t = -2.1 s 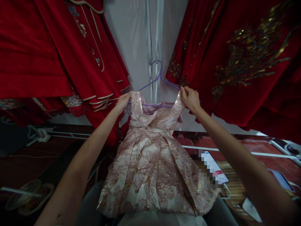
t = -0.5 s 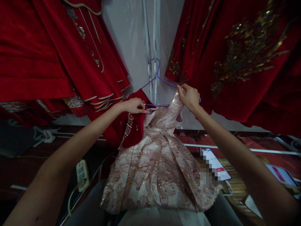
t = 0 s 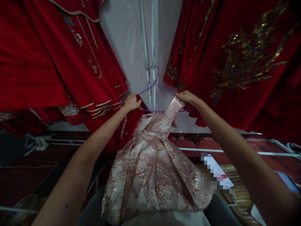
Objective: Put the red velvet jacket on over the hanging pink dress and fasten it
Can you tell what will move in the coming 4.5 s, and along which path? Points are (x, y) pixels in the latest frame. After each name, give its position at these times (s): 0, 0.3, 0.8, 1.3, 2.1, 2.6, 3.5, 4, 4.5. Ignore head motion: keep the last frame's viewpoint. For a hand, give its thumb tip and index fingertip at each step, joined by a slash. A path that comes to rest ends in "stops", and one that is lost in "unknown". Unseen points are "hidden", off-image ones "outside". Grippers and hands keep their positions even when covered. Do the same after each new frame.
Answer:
red velvet jacket: (129, 122) (128, 121) (136, 110) (147, 104) (159, 104) (158, 102) (154, 101) (155, 109) (154, 113)
left hand: (142, 101)/(137, 100) (138, 99)/(137, 100) (139, 95)/(143, 96) (138, 97)/(140, 97) (140, 98)/(141, 97) (138, 104)/(139, 96) (135, 107)/(134, 104) (150, 110)/(151, 108) (149, 113)/(148, 113)
right hand: (173, 95)/(178, 101) (157, 102)/(159, 104) (154, 106)/(154, 111) (166, 97)/(164, 94) (203, 99)/(200, 94) (186, 104)/(183, 100) (175, 108)/(177, 105) (153, 107)/(153, 106) (155, 108)/(153, 105)

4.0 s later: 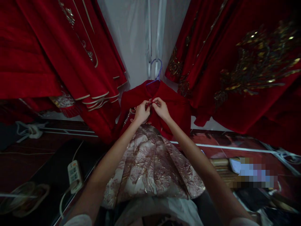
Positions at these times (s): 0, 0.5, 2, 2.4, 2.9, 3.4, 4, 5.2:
red velvet jacket: (155, 105) (154, 110) (154, 114) (154, 111) (154, 111) (154, 111) (154, 111) (154, 113)
left hand: (150, 106)/(151, 104) (149, 110)/(148, 109) (152, 111)/(153, 110) (147, 108)/(151, 109) (151, 117)/(154, 116) (139, 118)/(136, 116) (138, 116)/(136, 113) (135, 119)/(134, 116)
right hand: (153, 104)/(153, 102) (155, 105)/(154, 102) (153, 107)/(151, 103) (152, 125)/(156, 114) (165, 116)/(164, 114) (145, 120)/(147, 113) (141, 116)/(138, 112) (145, 120)/(140, 113)

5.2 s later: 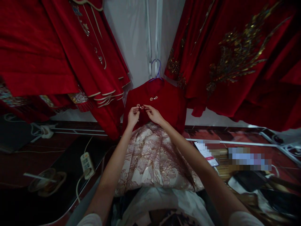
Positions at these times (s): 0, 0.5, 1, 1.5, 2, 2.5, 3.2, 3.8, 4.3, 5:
left hand: (139, 112)/(138, 109) (141, 121)/(140, 119) (142, 119)/(142, 118) (143, 121)/(142, 118) (143, 120)/(142, 118) (143, 120)/(143, 118) (144, 121)/(143, 119) (144, 122)/(143, 121) (145, 121)/(143, 121) (144, 108)/(143, 108)
right hand: (148, 111)/(144, 106) (154, 121)/(154, 120) (148, 120)/(151, 119) (145, 120)/(143, 118) (145, 119)/(144, 115) (146, 117)/(144, 113) (153, 116)/(152, 115) (147, 121)/(147, 119) (147, 121)/(146, 120) (154, 122)/(153, 120)

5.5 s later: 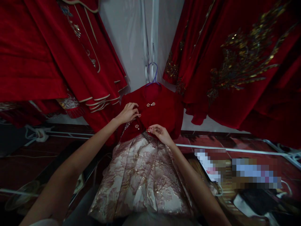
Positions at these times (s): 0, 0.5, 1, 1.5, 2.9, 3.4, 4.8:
red velvet jacket: (151, 113) (151, 113) (154, 113) (154, 113) (153, 96) (154, 100) (143, 115)
left hand: (139, 115)/(138, 114) (140, 115)/(139, 116) (153, 106)/(152, 104) (154, 105)/(152, 105) (125, 93)/(123, 90) (124, 99)/(125, 100) (130, 112)/(131, 113)
right hand: (151, 130)/(149, 128) (151, 130)/(150, 128) (158, 133)/(158, 133) (159, 134)/(159, 133) (174, 96)/(180, 92) (181, 89)/(181, 98) (180, 116)/(182, 117)

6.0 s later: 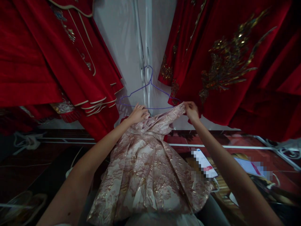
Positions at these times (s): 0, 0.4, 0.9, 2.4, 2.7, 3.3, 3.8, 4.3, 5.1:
red velvet jacket: hidden hidden hidden hidden hidden hidden (118, 132) (116, 128) (131, 109)
left hand: (148, 115)/(148, 114) (146, 115)/(145, 115) (149, 117)/(149, 116) (118, 101)/(120, 102) (116, 107)/(118, 109) (128, 98)/(129, 98) (124, 122)/(122, 121) (125, 115)/(122, 114) (140, 89)/(137, 92)
right hand: (186, 103)/(185, 104) (189, 106)/(189, 107) (181, 97)/(180, 98) (174, 92)/(176, 96) (173, 92)/(175, 96) (174, 92)/(176, 96) (173, 93)/(175, 96) (173, 93)/(175, 97) (175, 92)/(178, 97)

